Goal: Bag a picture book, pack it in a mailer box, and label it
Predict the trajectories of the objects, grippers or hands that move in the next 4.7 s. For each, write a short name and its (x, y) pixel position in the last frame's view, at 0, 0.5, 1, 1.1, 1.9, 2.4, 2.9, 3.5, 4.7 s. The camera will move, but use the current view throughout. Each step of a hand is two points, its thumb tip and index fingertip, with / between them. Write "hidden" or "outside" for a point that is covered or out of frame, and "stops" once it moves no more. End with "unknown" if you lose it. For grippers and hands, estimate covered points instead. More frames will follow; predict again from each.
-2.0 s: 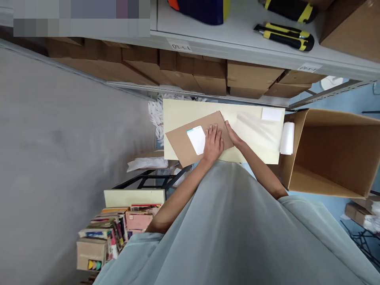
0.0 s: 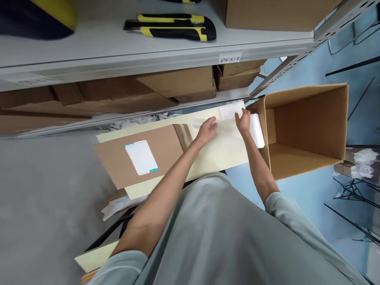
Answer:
white shipping label with yellow logo: (230, 111) (230, 110) (233, 108) (229, 110) (214, 121) (173, 188) (72, 224) (50, 241) (69, 225)
left hand: (217, 125)/(218, 118) (224, 121)/(222, 113) (226, 108)/(223, 112) (219, 109)/(216, 114) (210, 117)/(207, 124) (146, 177)/(167, 172) (56, 279)/(87, 250) (30, 275)/(52, 262) outside
right hand: (237, 112)/(240, 108) (240, 110)/(239, 110) (229, 112)/(227, 114) (223, 115)/(220, 115) (223, 114)/(221, 108) (169, 188)/(184, 182) (55, 233)/(112, 204) (51, 229)/(89, 196) (64, 237)/(99, 224)

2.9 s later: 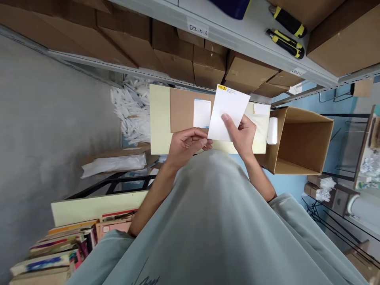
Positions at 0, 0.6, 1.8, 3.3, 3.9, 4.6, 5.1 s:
white shipping label with yellow logo: (227, 114) (185, 127) (201, 121) (211, 122) (202, 110) (202, 114) (202, 116)
left hand: (212, 139)/(207, 140) (182, 138)/(181, 141) (79, 66)/(54, 59) (206, 128)/(199, 130) (196, 112)/(193, 115) (194, 117)/(193, 119) (195, 117)/(193, 119)
right hand: (223, 113)/(222, 121) (189, 119)/(198, 115) (204, 124)/(209, 131) (219, 124)/(222, 131) (209, 114)/(211, 118) (210, 119)/(210, 122) (210, 120)/(209, 123)

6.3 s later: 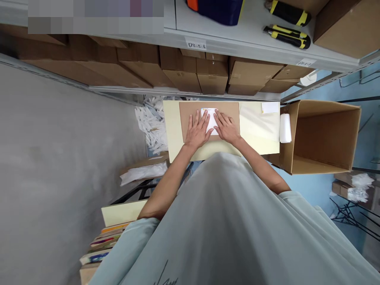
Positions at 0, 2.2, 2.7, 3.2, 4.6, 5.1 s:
small brown mailer box: (209, 121) (219, 148) (299, 139) (329, 138) (267, 125) (266, 126)
white shipping label with yellow logo: (210, 121) (223, 130) (311, 127) hidden hidden hidden
left hand: (213, 129)/(211, 115) (198, 143)/(194, 146) (283, 144)/(272, 129) (332, 132)/(332, 125) (268, 129)/(266, 127) (309, 121)/(310, 118)
right hand: (214, 126)/(212, 114) (246, 147)/(246, 144) (330, 158)/(322, 151) (330, 157)/(321, 159) (265, 135)/(264, 136) (309, 125)/(305, 124)

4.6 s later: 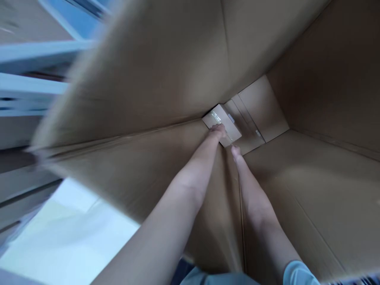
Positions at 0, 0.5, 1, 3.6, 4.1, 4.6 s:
white roll of plastic bags: (138, 236) (138, 236) (155, 243) (129, 240) stops
large open cardboard carton: (237, 127) (237, 127) (237, 127) (288, 157) (294, 202) outside
left hand: (225, 133)/(224, 128) outside (121, 231)/(124, 198) (215, 260)/(210, 235) (197, 263)/(202, 261) (160, 253)/(163, 247)
right hand: (232, 141)/(231, 142) outside/(169, 272) outside/(170, 284) (286, 252)/(294, 244) outside/(299, 268) unknown

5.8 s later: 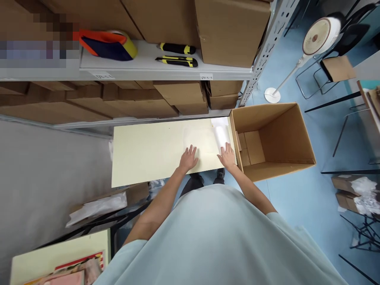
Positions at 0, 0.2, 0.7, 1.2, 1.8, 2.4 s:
white roll of plastic bags: (222, 138) (226, 138) (215, 140) (215, 140) hidden hidden
left hand: (199, 159)/(198, 150) (197, 165)/(198, 156) (163, 152)/(167, 144) (14, 229)/outside outside outside
right hand: (217, 155)/(218, 147) (224, 154)/(226, 144) (189, 142)/(197, 134) (60, 192)/(55, 182) outside outside

